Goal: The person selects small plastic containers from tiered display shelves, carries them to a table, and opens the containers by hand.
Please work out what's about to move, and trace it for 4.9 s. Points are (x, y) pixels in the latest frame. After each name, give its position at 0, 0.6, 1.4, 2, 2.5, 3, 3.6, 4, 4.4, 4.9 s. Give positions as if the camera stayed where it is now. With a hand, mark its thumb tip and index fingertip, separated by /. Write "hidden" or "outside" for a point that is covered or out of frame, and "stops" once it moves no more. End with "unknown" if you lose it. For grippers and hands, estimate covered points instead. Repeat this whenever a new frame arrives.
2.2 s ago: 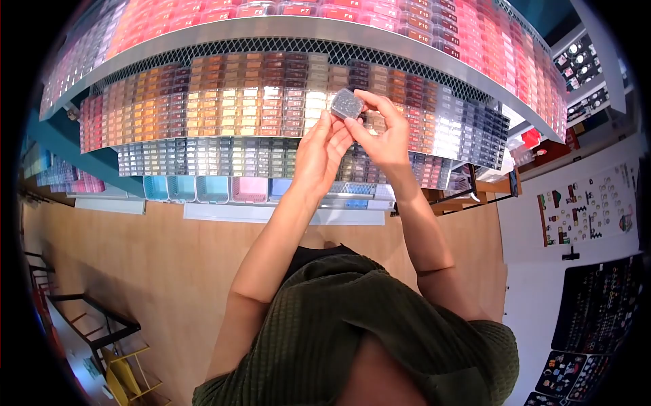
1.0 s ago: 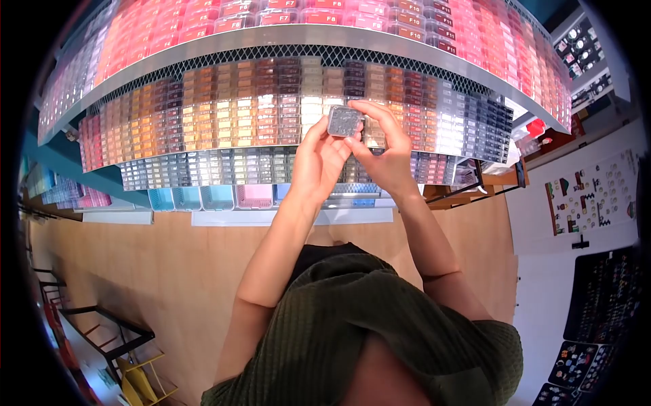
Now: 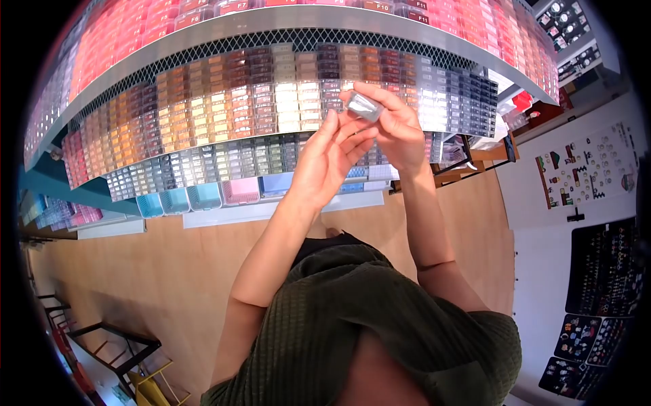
small container of dark gray beads: (364, 107) (340, 182) (387, 277) (351, 300) (368, 283) (393, 260) (415, 184) (396, 181) (432, 160) (439, 112)
small container of gray beads: hidden hidden hidden hidden hidden (441, 122) (433, 172) (416, 176) (453, 158) (472, 115)
left hand: (325, 110)/(358, 113) (320, 178)/(339, 169) (383, 285)/(381, 268) (338, 300)/(347, 293) (355, 280)/(365, 275) (382, 257)/(388, 251) (401, 174)/(419, 174) (377, 173)/(399, 166) (414, 148)/(434, 147) (428, 98)/(440, 96)
right hand: (382, 113)/(359, 85) (353, 193)/(344, 156) (402, 238)/(398, 233) (382, 245)/(378, 241) (442, 145)/(445, 135) (435, 119)/(438, 113) (429, 181)/(438, 162) (413, 186)/(422, 165) (447, 168)/(460, 146) (464, 126)/(483, 103)

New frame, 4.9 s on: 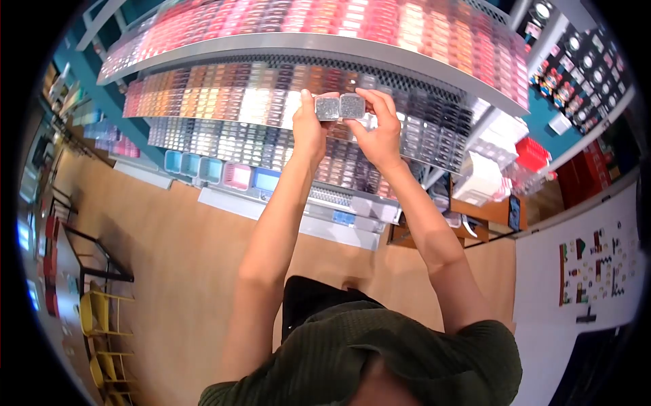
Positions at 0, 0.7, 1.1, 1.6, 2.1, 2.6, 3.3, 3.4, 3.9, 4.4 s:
small container of dark gray beads: (327, 108) (243, 79) (244, 71) (247, 69) (257, 72) (269, 79) (284, 94) (289, 94) (320, 101) (327, 106)
small container of gray beads: (352, 106) (255, 74) (257, 69) (259, 67) (264, 70) (281, 79) (306, 84) (315, 87) (333, 103) (344, 110)
left hand: (303, 91)/(334, 95) (225, 67)/(249, 69) (227, 59)/(249, 62) (230, 55)/(253, 57) (244, 61)/(260, 63) (262, 60)/(280, 70) (285, 69)/(297, 88) (292, 72)/(305, 89) (322, 85)/(327, 94) (330, 91)/(338, 101)
right hand: (349, 119)/(360, 91) (255, 85)/(258, 63) (254, 78)/(261, 58) (258, 76)/(264, 55) (260, 83)/(267, 60) (278, 89)/(283, 70) (301, 98)/(308, 72) (309, 102)/(318, 76) (326, 116)/(338, 94) (338, 118)/(348, 101)

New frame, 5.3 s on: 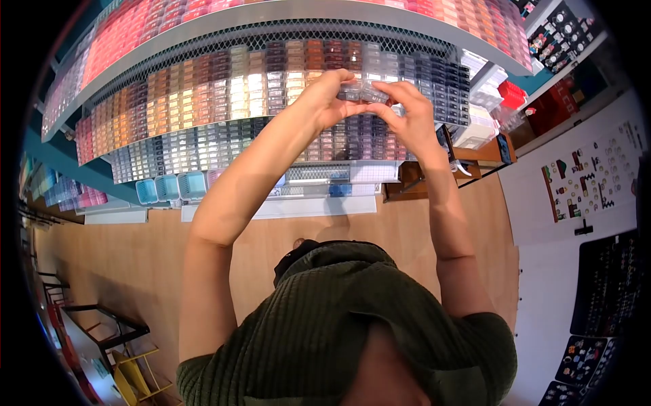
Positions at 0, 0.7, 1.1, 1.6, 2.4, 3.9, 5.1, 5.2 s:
small container of dark gray beads: (349, 92) (363, 121) (376, 213) (374, 265) (362, 265) (303, 276) (305, 230) (308, 220)
small container of gray beads: (374, 95) (389, 124) (411, 176) hidden hidden hidden hidden hidden
small container of pale lilac beads: hidden hidden hidden hidden hidden (330, 116) (313, 178) (308, 193)
left hand: (354, 73)/(358, 79) (364, 103)/(367, 108) (373, 205)/(378, 207) (369, 257)/(372, 256) (355, 259)/(360, 257) (296, 271)/(299, 269) (297, 215)/(303, 210) (298, 204)/(307, 199)
right hand: (371, 108)/(377, 85) (389, 137)/(391, 119) (414, 179)/(412, 170) (418, 116)/(417, 106) (411, 109)/(411, 102) (327, 116)/(325, 106) (318, 181)/(314, 171) (315, 197)/(307, 186)

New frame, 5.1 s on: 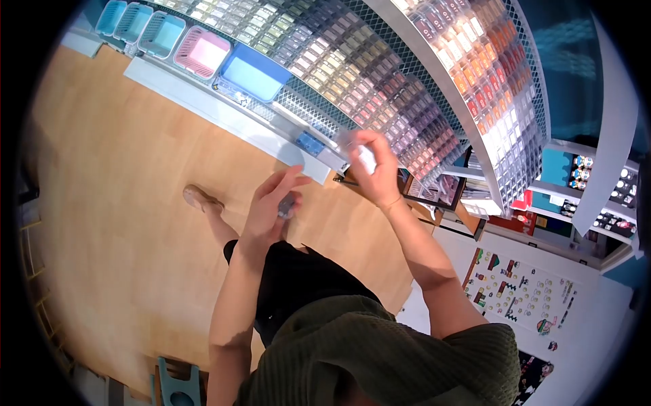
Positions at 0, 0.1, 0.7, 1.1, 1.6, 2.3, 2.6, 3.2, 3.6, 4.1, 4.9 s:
small container of dark gray beads: (287, 205) (303, 195) (300, 201) (293, 198) (289, 201) (281, 203) (281, 203) (283, 202) (283, 203) (281, 203) (209, 195)
small container of pale lilac beads: (348, 142) (330, 159) (313, 176) (306, 174) (301, 177) (294, 179) (294, 179) (296, 178) (295, 178) (292, 179) (218, 161)
small container of mauve beads: hidden hidden hidden hidden hidden hidden hidden hidden hidden (406, 83) (273, 66)
small container of purple beads: hidden hidden hidden hidden hidden hidden hidden hidden hidden (412, 77) (291, 57)
left hand: (290, 177)/(300, 172) (306, 164)/(318, 162) (296, 172)/(312, 168) (289, 167)/(306, 166) (284, 173)/(300, 171) (276, 174)/(293, 173) (277, 173)/(293, 172) (278, 173)/(294, 172) (279, 174)/(293, 173) (276, 174)/(290, 174) (193, 163)/(215, 144)
right hand: (352, 151)/(357, 135) (337, 171)/(340, 152) (399, 84)/(407, 71) (400, 88)/(408, 79) (395, 83)/(407, 72) (404, 74)/(411, 65) (400, 74)/(408, 65) (398, 79)/(409, 66) (405, 78)/(410, 72) (400, 83)/(410, 69) (290, 77)/(294, 53)

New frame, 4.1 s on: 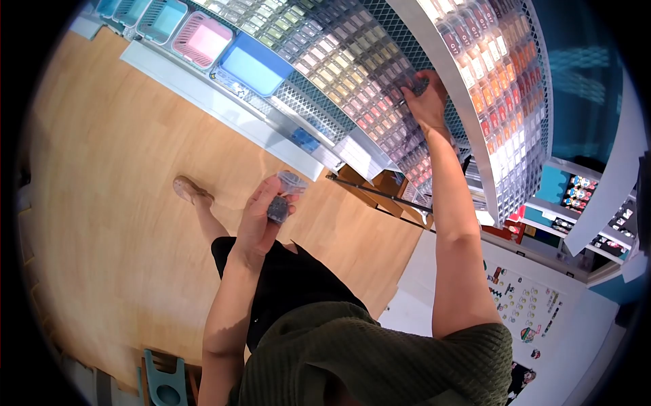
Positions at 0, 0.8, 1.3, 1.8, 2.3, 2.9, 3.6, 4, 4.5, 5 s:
small container of dark gray beads: (278, 209) (210, 201) hidden hidden hidden hidden hidden hidden hidden hidden
small container of pale lilac beads: (291, 185) (214, 166) hidden hidden hidden hidden hidden hidden hidden hidden
small container of mauve beads: (414, 89) (296, 71) hidden hidden hidden hidden hidden hidden hidden hidden
small container of purple beads: (421, 84) (274, 48) hidden hidden hidden hidden hidden hidden hidden hidden
left hand: (274, 179)/(289, 178) (186, 168)/(210, 146) unknown
right hand: (408, 89)/(419, 75) (302, 81)/(314, 55) unknown

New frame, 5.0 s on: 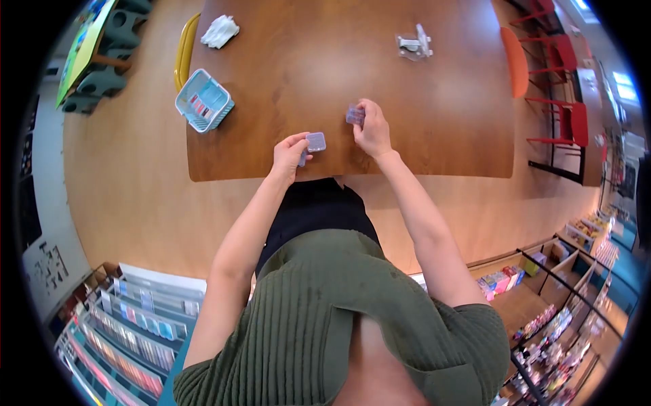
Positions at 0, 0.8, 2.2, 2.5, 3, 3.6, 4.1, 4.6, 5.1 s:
small container of dark gray beads: (303, 156) (278, 130) (266, 104) stops
small container of pale lilac beads: (315, 142) (298, 127) (298, 127) (298, 127) (298, 127) (298, 127) (298, 127) (305, 136) (319, 140)
small container of mauve beads: (352, 117) (339, 121) (338, 132) (336, 131) (337, 127) (335, 126) (331, 125) stops
left hand: (308, 140)/(309, 135) (288, 126)/(284, 122) (327, 125)/(343, 127) (329, 124)/(344, 121) (327, 121)/(341, 122) (312, 132)/(334, 143) (293, 146)/(314, 154) (293, 130)/(307, 129) (310, 133)/(322, 136)
right hand: (356, 124)/(361, 109) (356, 117)/(358, 97) (336, 141)/(338, 129) (337, 140)/(335, 131) (343, 121)/(343, 116) (341, 109)/(341, 108) (297, 132)/(295, 114) (300, 146)/(299, 129) (318, 145)/(317, 132)

